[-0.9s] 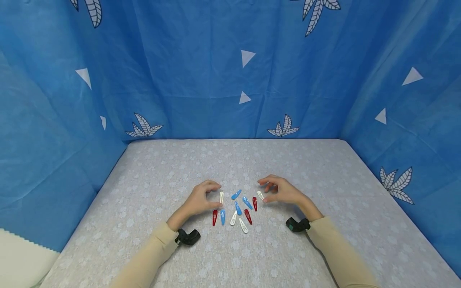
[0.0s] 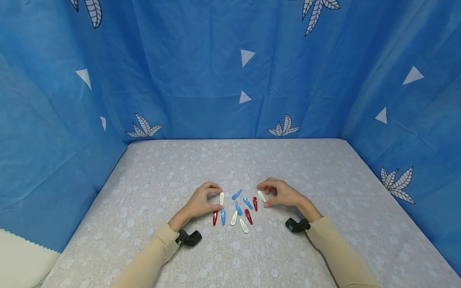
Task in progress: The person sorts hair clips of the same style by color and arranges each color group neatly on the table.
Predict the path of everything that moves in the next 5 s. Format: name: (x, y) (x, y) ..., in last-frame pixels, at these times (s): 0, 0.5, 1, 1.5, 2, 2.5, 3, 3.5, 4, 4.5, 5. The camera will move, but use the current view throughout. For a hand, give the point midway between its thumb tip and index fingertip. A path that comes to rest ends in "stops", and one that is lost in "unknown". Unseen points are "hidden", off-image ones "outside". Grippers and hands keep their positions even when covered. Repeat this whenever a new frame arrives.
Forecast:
white hair clip: (222, 198) (222, 198) (221, 198) (221, 198) (221, 194) (217, 181) (218, 170) stops
white hair clip: (261, 196) (261, 196) (261, 196) (260, 194) (260, 188) (254, 174) (242, 163) (232, 165) (228, 168) stops
left hand: (222, 201) (222, 202) (222, 202) (222, 201) (221, 197) (218, 184) (218, 172) stops
right hand: (260, 198) (259, 198) (259, 199) (258, 198) (258, 191) (253, 176) (240, 165) (229, 166) (225, 171) stops

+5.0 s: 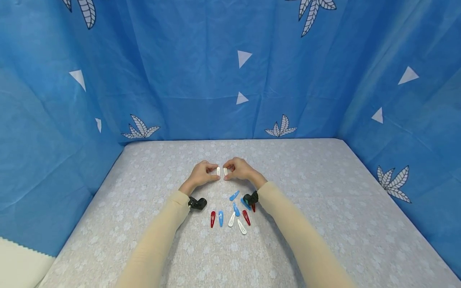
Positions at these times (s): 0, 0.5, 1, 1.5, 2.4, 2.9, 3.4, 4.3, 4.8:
white hair clip: (241, 227) (241, 227) (241, 227) (241, 227) (241, 227) (241, 227) (241, 227) (241, 218) (240, 194)
right hand: (222, 174) (227, 171) (239, 186) (243, 214) (238, 230) (238, 231) (238, 231) (239, 222) (237, 197)

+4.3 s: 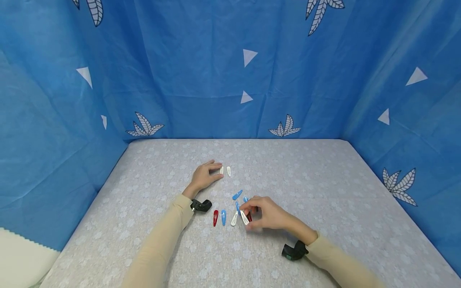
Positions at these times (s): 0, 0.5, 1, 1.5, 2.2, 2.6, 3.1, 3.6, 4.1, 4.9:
white hair clip: (244, 218) (243, 193) (238, 171) (236, 164) (235, 168) (235, 169) stops
right hand: (242, 221) (241, 196) (237, 173) (235, 165) (234, 169) (233, 172) (233, 173) (233, 174) (234, 172) (242, 183)

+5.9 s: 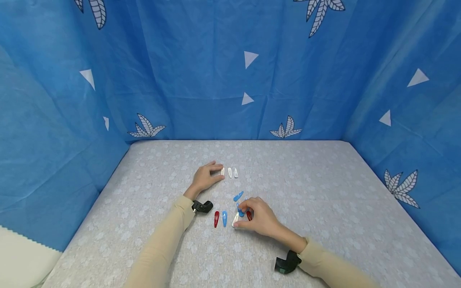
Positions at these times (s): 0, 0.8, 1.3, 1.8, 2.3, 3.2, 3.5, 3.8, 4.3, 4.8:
white hair clip: (236, 219) (235, 219) (235, 219) (235, 217) (235, 213) (239, 204) (244, 189) (246, 176) (246, 166) (244, 166)
right hand: (235, 220) (235, 224) (234, 223) (234, 221) (234, 218) (239, 206) (243, 192) (245, 178) (245, 167) (243, 167)

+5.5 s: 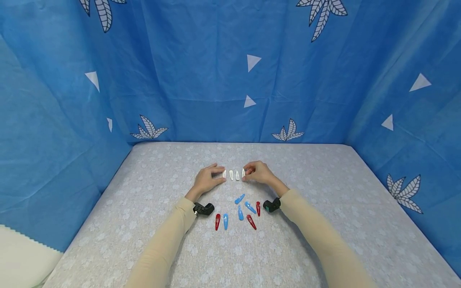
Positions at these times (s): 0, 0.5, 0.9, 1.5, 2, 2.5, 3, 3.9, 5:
left hand: (225, 175) (224, 175) (224, 175) (224, 175) (224, 174) (225, 178) (238, 190) (242, 197) (242, 200)
right hand: (243, 175) (242, 176) (242, 176) (246, 177) (254, 184) (257, 190) (254, 199) (249, 207) (249, 210)

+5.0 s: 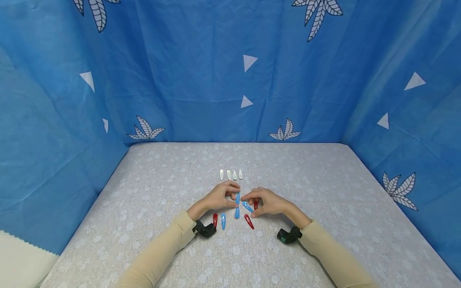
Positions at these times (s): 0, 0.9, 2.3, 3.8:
blue hair clip: (238, 198) (238, 199) (238, 199) (219, 186)
blue hair clip: (248, 206) (247, 206) (248, 206) (232, 187)
left hand: (240, 200) (239, 200) (240, 200) (219, 187)
right hand: (247, 210) (246, 211) (246, 211) (229, 190)

